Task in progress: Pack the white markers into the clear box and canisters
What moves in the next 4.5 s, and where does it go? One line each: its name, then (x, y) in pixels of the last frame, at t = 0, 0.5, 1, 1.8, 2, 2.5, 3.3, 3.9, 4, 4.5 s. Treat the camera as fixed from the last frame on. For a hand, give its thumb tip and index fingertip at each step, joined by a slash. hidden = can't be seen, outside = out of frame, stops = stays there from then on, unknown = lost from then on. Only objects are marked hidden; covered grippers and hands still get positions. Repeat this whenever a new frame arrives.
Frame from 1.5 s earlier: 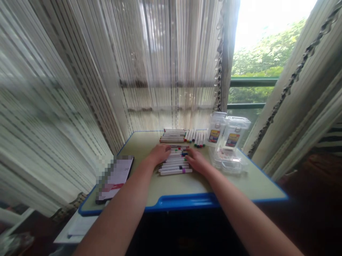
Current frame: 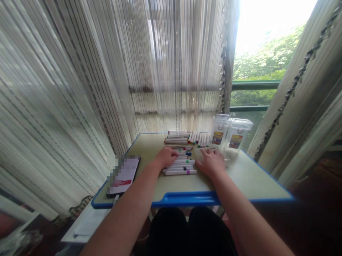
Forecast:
clear plastic hinged box: (211, 157) (210, 158) (206, 157) (197, 150) (192, 148) (192, 145) (186, 146) (207, 167) (207, 162) (212, 167)
left hand: (176, 156)/(179, 156) (176, 151)/(178, 153) (176, 151)/(178, 151) (189, 153)/(186, 138) (190, 154)/(187, 137) (182, 142)/(179, 140) (170, 139)/(172, 143) (187, 147)/(186, 151) (181, 144)/(183, 148) (188, 162)/(187, 152)
right hand: (198, 159)/(201, 151) (197, 163)/(199, 150) (198, 154)/(201, 147) (195, 154)/(194, 146) (192, 159)/(186, 152) (189, 160)/(188, 150) (213, 145)/(205, 139) (213, 143)/(212, 146) (212, 141)/(211, 143) (216, 146)/(215, 147)

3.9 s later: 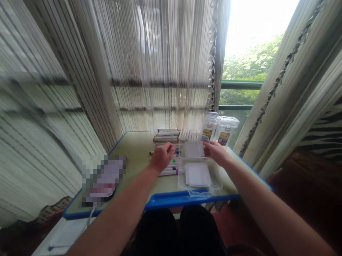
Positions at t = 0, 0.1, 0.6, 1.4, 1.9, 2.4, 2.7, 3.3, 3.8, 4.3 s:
clear plastic hinged box: (196, 166) (197, 161) (201, 166) (198, 175) stops
white marker with pale cap: hidden hidden (170, 145) (173, 141) (182, 128) (186, 132) (190, 135) stops
left hand: (176, 146)/(175, 150) (171, 143)/(172, 148) (178, 162)/(176, 151) (166, 146)/(167, 145) (181, 133)/(178, 135) (187, 134)/(183, 134) (183, 134)/(181, 133) (170, 152)/(173, 151) (169, 148)/(168, 149) (162, 147)/(164, 144)
right hand: (203, 142)/(201, 145) (202, 139)/(201, 142) (205, 145)/(204, 146) (205, 153)/(209, 158) (204, 152)/(207, 156) (203, 150)/(206, 153) (203, 150)/(206, 154) (207, 155)/(210, 159) (205, 151)/(207, 156) (206, 153)/(207, 157)

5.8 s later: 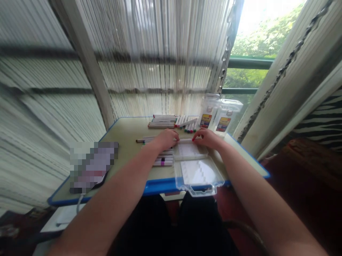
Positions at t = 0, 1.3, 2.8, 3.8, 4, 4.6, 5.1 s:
white marker with red cap: (185, 140) (184, 135) (180, 128) (186, 139) stops
left hand: (178, 143)/(180, 143) (177, 136)/(177, 136) (186, 132)/(185, 131) (179, 140)/(179, 139) (178, 140)/(179, 140) stops
right hand: (194, 142)/(193, 140) (195, 138)/(195, 135) (191, 135)/(189, 131) (195, 138)/(194, 138) (195, 139)/(194, 138) (196, 140)/(194, 139) (197, 141)/(195, 139)

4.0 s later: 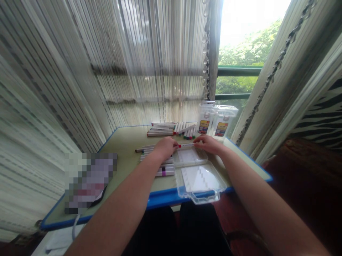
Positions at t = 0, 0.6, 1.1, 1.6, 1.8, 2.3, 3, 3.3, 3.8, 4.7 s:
white marker with green cap: hidden hidden hidden hidden hidden hidden (165, 146) (164, 144) (180, 135) (188, 139)
left hand: (178, 147)/(178, 147) (177, 147)/(178, 146) (176, 147)/(178, 146) (174, 149)/(179, 148) (174, 149)/(179, 148) (170, 144)/(177, 140) (164, 144)/(164, 146) (165, 141)/(165, 142) (183, 145)/(184, 141) (178, 144)/(179, 142)
right hand: (195, 144)/(193, 143) (196, 146)/(194, 145) (197, 146)/(195, 145) (196, 145)/(195, 145) (197, 146)/(195, 145) (196, 143)/(195, 144) (188, 141)/(184, 137) (189, 140)/(184, 138) (186, 140)/(186, 145) (197, 136)/(198, 137)

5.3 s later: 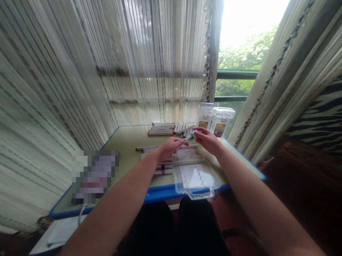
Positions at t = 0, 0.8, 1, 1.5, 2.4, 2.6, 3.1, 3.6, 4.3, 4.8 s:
white marker with green cap: (188, 138) (177, 135) (181, 133) (187, 140) (186, 148) (187, 148) (187, 148) (186, 148) stops
left hand: (187, 139)/(189, 145) (184, 138)/(185, 138) (180, 133)/(177, 129) (177, 144)/(180, 141) (178, 148)/(178, 147) (178, 149)/(178, 148) (178, 149)/(178, 149) (177, 149)/(177, 149) (157, 145)/(160, 143) (162, 147)/(161, 144)
right hand: (195, 132)/(193, 130) (189, 140)/(188, 139) (193, 136)/(192, 135) (196, 140)/(195, 141) (197, 145)/(195, 145) (196, 145)/(195, 146) (196, 146)/(195, 146) (197, 145)/(195, 146) (187, 144)/(186, 142) (189, 143)/(187, 143)

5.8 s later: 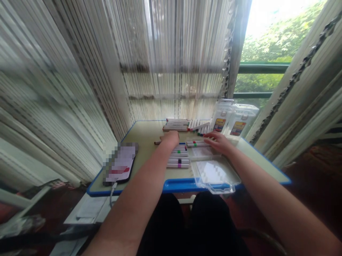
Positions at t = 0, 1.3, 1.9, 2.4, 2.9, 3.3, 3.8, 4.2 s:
white marker with brown cap: (159, 143) (195, 128) (198, 129) (199, 128) (202, 136) (202, 143) (202, 146) (201, 146)
left hand: (179, 137)/(179, 137) (190, 123)/(187, 123) (188, 125)/(186, 127) (190, 125)/(190, 126) (196, 137)/(195, 137) (197, 144)/(196, 144) (193, 145)/(194, 145) (194, 145)/(194, 145)
right hand: (205, 139)/(203, 137) (205, 136)/(203, 131) (208, 133)/(208, 130) (211, 130)/(209, 133) (212, 135)/(210, 136) (214, 140)/(212, 142) (212, 143)/(213, 144) (213, 143)/(213, 144)

